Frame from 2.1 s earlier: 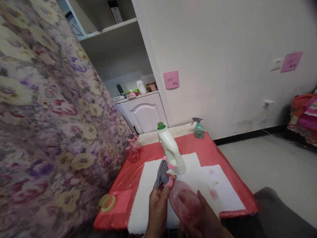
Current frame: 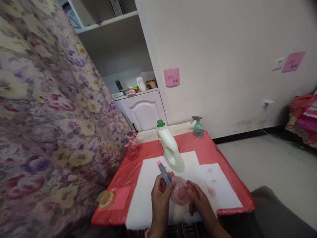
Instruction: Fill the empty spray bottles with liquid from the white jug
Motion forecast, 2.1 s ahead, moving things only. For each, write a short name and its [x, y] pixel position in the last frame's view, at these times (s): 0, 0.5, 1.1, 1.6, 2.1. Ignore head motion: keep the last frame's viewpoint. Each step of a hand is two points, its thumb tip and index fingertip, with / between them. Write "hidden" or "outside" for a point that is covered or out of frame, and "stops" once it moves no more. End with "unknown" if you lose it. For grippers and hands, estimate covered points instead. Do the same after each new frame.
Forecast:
left hand: [174, 181]/[169, 174] [177, 184]/[171, 175] [158, 192]/[154, 180] stops
right hand: [187, 189]/[186, 184] [182, 200]/[185, 185] [183, 204]/[186, 187] [174, 199]/[184, 180] [177, 193]/[184, 173]

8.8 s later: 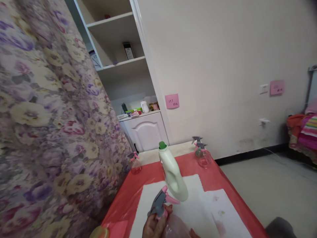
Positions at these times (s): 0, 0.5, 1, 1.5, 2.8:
pink spray bottle: hidden hidden [179, 233] [178, 237] outside
grey and pink spray head with tube: hidden hidden [156, 204] [153, 204] [146, 210]

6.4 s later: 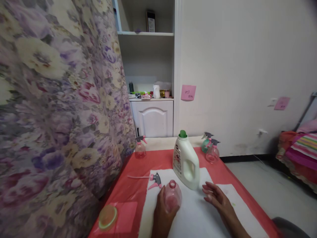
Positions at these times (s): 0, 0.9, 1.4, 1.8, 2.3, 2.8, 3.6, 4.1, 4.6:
white jug with green spout: [186, 161] [187, 162] [216, 191] [228, 201] [234, 208] [237, 205] [236, 193] [233, 191] [233, 189]
left hand: [173, 204]/[164, 187] [172, 208]/[164, 188] [173, 203]/[164, 188] [177, 208]/[167, 187] [176, 191]/[173, 179] [179, 187]/[179, 182] stops
right hand: [208, 194]/[207, 184] [190, 158]/[195, 166] [218, 175]/[230, 191] [230, 190]/[238, 201] [226, 198]/[230, 200] [217, 191]/[215, 187] [215, 183]/[211, 180] [215, 183]/[210, 178] [214, 182]/[209, 176]

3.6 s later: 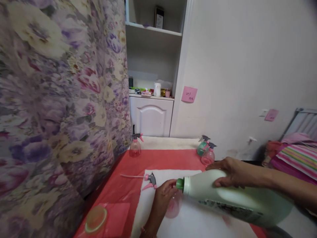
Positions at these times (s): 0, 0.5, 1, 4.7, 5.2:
white jug with green spout: [235, 197] [233, 194] [233, 192] hidden [235, 190]

